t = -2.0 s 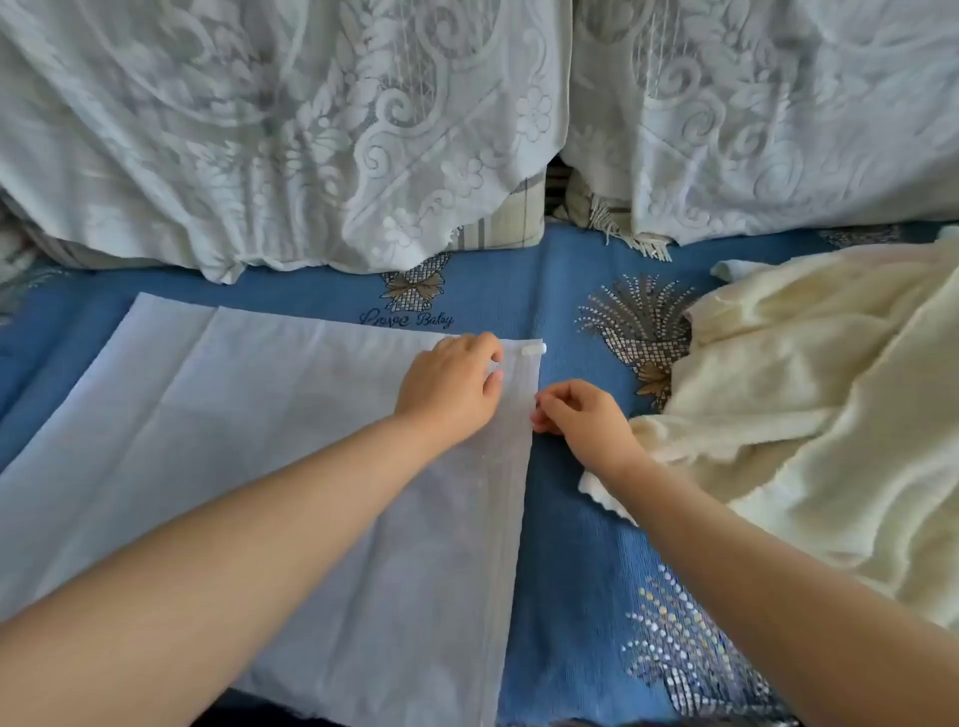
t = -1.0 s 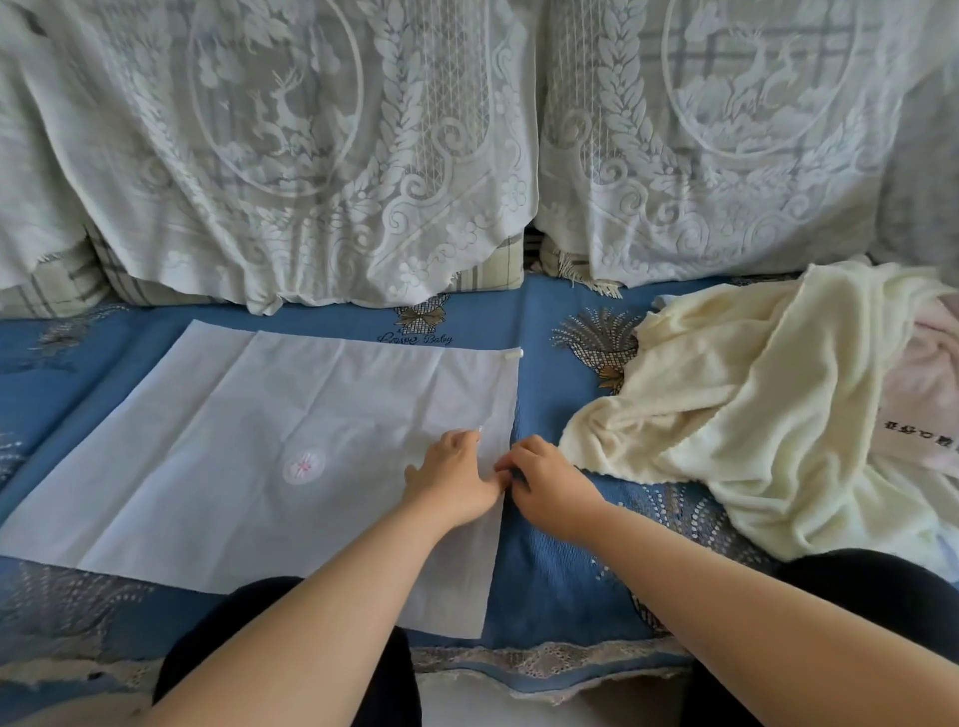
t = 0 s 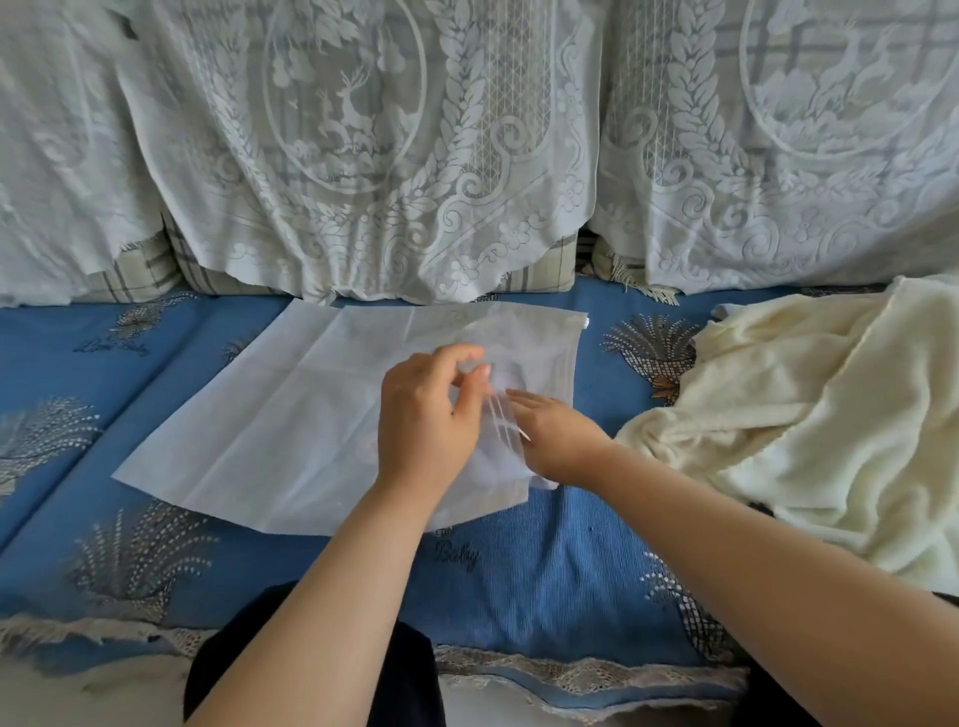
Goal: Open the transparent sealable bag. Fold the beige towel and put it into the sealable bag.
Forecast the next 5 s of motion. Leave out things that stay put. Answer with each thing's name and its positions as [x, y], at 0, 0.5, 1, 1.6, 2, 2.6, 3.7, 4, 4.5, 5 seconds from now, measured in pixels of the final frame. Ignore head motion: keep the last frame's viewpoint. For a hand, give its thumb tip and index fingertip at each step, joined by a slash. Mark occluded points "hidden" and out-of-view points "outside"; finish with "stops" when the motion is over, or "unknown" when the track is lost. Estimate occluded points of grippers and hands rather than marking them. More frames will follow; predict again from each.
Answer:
transparent sealable bag: [352, 412] [336, 418] [348, 417] [295, 398] [322, 402] [352, 400] [299, 378] [287, 374] stops
beige towel: [884, 427] [884, 427] [884, 427] [884, 427] [884, 427] [884, 427] [884, 427] [884, 427] [884, 427] [917, 444]
left hand: [482, 360]/[479, 354] [412, 341]/[417, 345] [398, 359]/[396, 364] [404, 379]/[360, 314] [373, 375]/[385, 338] [259, 437]/[212, 407] [300, 430]/[253, 339] [483, 406]/[493, 343] [620, 439]/[605, 408] [648, 451]/[641, 441]
right hand: [504, 427]/[483, 397] [493, 417]/[496, 414] [519, 431]/[543, 354] [472, 408]/[482, 438] [356, 378]/[401, 307] [430, 283]/[418, 303] [411, 322]/[455, 270] [602, 409]/[620, 381] [712, 444]/[722, 406] [785, 484]/[795, 473]

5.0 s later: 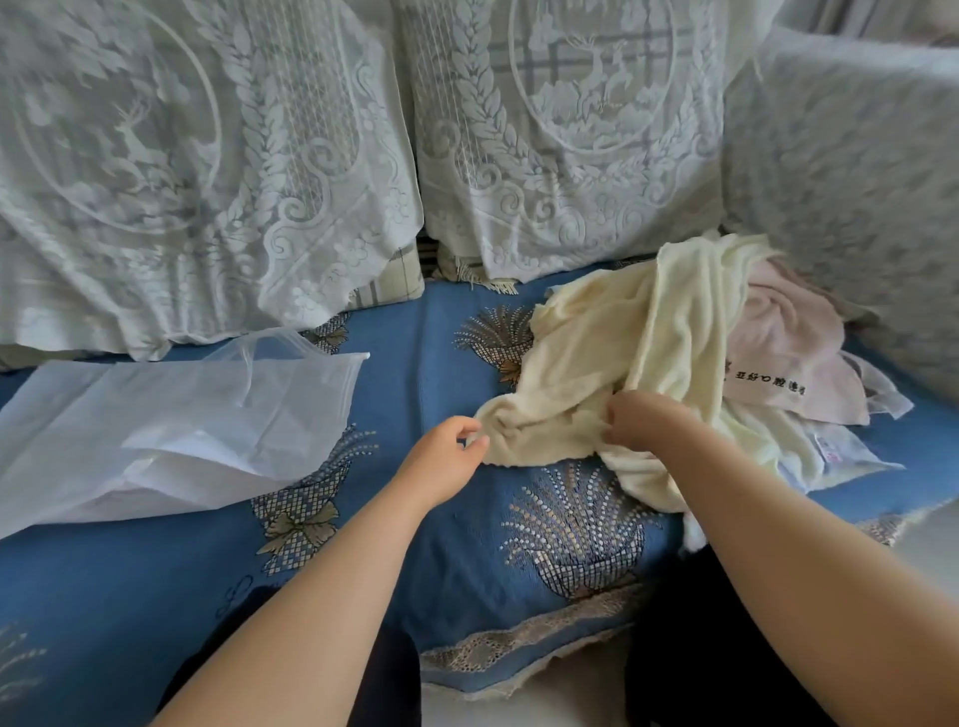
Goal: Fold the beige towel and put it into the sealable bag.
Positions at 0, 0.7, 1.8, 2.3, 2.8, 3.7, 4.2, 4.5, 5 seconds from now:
beige towel: [689, 375] [567, 464] [498, 382] [526, 496] [499, 448] [481, 383] [497, 441] [502, 460] [507, 454]
left hand: [485, 432]/[482, 424] [439, 502]/[458, 508] [276, 306]/[305, 317] [324, 543]/[324, 541] [288, 383]/[304, 368] outside [335, 334]/[316, 310] [405, 483]/[369, 439] [356, 486]/[350, 496]
right hand: [603, 431]/[612, 420] [553, 436]/[562, 449] [752, 225]/[733, 241] [663, 541]/[636, 533] [685, 336]/[675, 307] [922, 96]/[921, 65] [639, 296]/[643, 277] [605, 427]/[630, 409] [659, 471]/[663, 483]

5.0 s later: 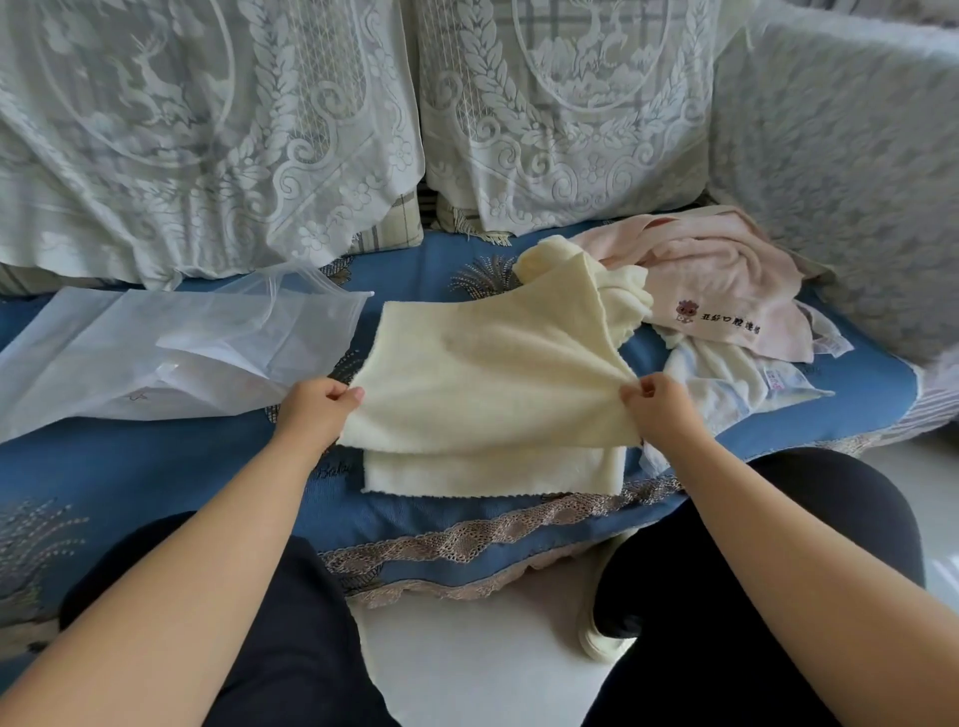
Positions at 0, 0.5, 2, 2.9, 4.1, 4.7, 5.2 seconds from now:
beige towel: [494, 382] [492, 403] [491, 417] [496, 383] [525, 402] [549, 407] [604, 403]
left hand: [362, 390]/[356, 399] [393, 428]/[367, 441] [351, 462]/[310, 468] [405, 378]/[365, 388] [513, 423]/[491, 351] [498, 426]/[437, 381] [595, 418]/[559, 372]
right hand: [624, 386]/[627, 396] [601, 430]/[625, 437] [623, 464]/[662, 473] [589, 369]/[625, 381] [529, 361]/[513, 377] [506, 377]/[513, 365] [607, 381]/[617, 397]

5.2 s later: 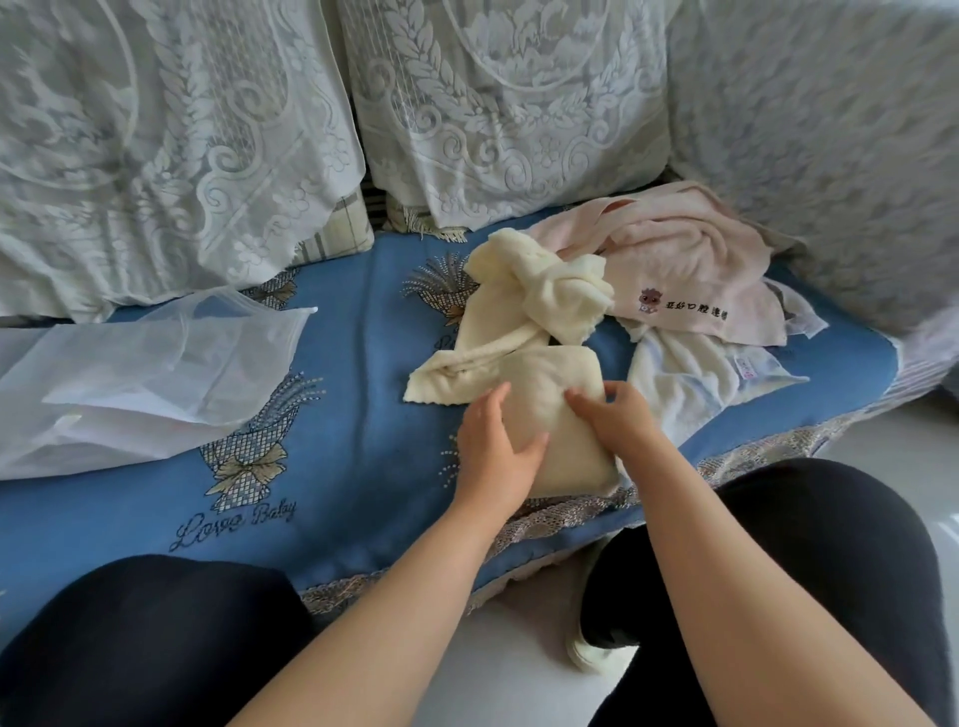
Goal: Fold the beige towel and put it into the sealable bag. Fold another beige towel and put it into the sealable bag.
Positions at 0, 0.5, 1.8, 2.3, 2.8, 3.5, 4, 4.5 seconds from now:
transparent sealable bag: [120, 390] [120, 390] [55, 454] outside [9, 470] [32, 431] stops
beige towel: [551, 420] [460, 402] [104, 464] [49, 514] [49, 490] [24, 465] stops
beige towel: [524, 300] [524, 300] [524, 300] [524, 300] [524, 300] [541, 301] [504, 325] [432, 343]
left hand: [548, 433]/[509, 383] [447, 372]/[465, 378] [135, 409]/[145, 409] [161, 466]/[142, 446] [155, 504]/[156, 416] [322, 397]/[305, 342] [429, 365]/[419, 333] [253, 307]/[259, 303]
right hand: [563, 388]/[576, 403] [471, 363]/[475, 363] [199, 421]/[200, 411] [194, 445]/[174, 448] [286, 421]/[265, 423] [424, 360]/[419, 347] [407, 326]/[412, 316] [410, 314]/[448, 332]

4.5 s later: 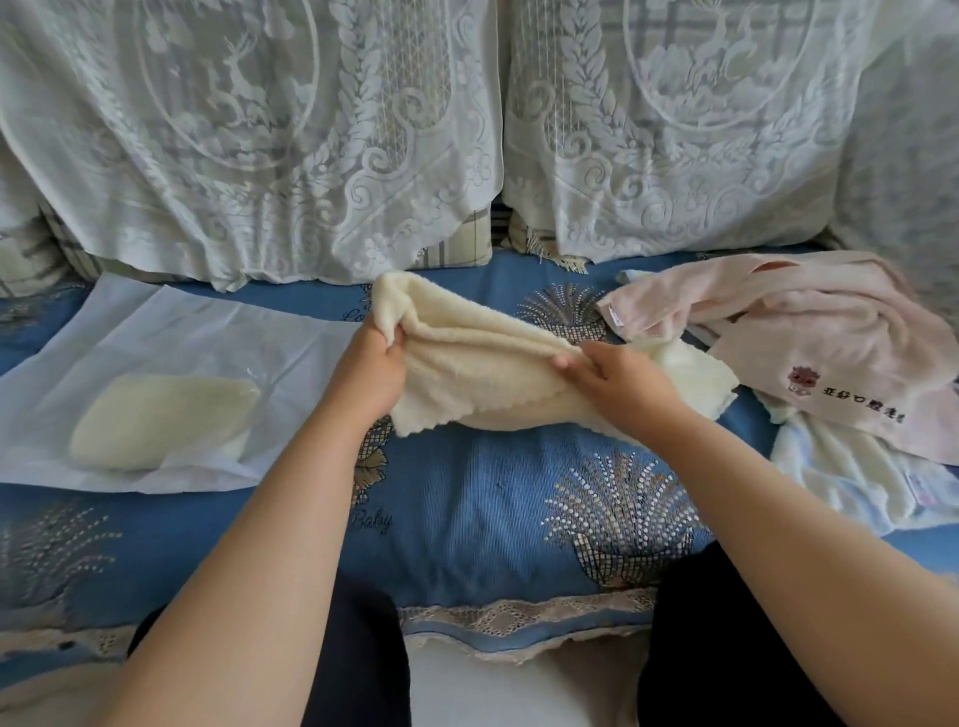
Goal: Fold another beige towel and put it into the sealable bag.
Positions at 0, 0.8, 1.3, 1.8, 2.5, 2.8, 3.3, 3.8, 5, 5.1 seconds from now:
beige towel: [539, 375] [523, 407] [521, 406] [525, 420] [525, 448] [519, 448] [526, 422] [552, 368] [562, 385] [555, 385]
left hand: [399, 318]/[400, 313] [366, 315]/[361, 351] [426, 363]/[441, 319] [467, 367]/[450, 372] [550, 378]/[538, 386] [530, 363]/[518, 373] [525, 382]/[495, 390] [482, 333]/[462, 355] [510, 359]/[372, 357] [502, 380]/[368, 372]
right hand: [555, 355]/[593, 383] [632, 460]/[636, 429] [672, 324]/[660, 348] [602, 401]/[622, 421] [563, 396]/[533, 379] [561, 379]/[538, 369] [575, 347]/[569, 317] [711, 204]/[693, 173] [837, 233]/[836, 196] [815, 242]/[809, 207]

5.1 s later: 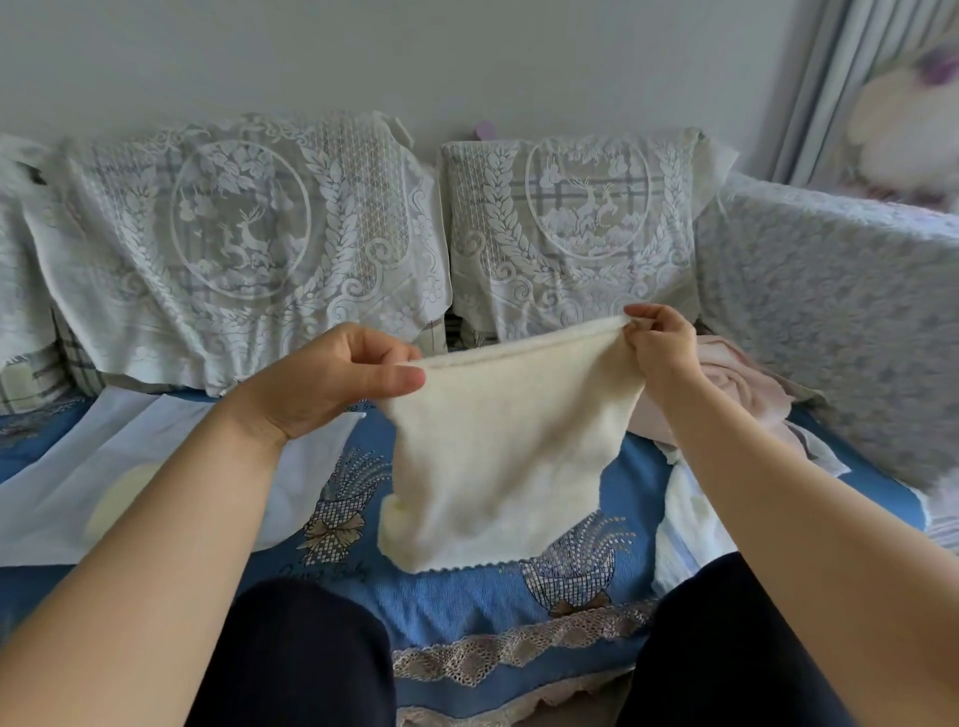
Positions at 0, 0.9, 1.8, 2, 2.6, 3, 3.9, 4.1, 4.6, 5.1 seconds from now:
beige towel: [502, 450] [493, 469] [469, 371] [483, 475] [493, 521] [492, 525] [485, 516] [486, 519] [491, 511] [487, 500]
left hand: [429, 383]/[373, 393] [400, 377]/[346, 366] [369, 403]/[363, 398] [387, 538]/[382, 533] [397, 456]/[392, 442] [395, 423]/[399, 423] [401, 415]/[395, 406] [406, 427]/[381, 412] [421, 506]/[378, 486] [413, 538]/[380, 476]
right hand: [634, 330]/[626, 310] [650, 370]/[619, 344] [561, 394]/[568, 384] [572, 533]/[586, 518] [542, 430]/[551, 424] [551, 421]/[562, 429] [469, 468]/[472, 428] [485, 485]/[492, 446] [523, 619]/[482, 583] [565, 563]/[543, 545]

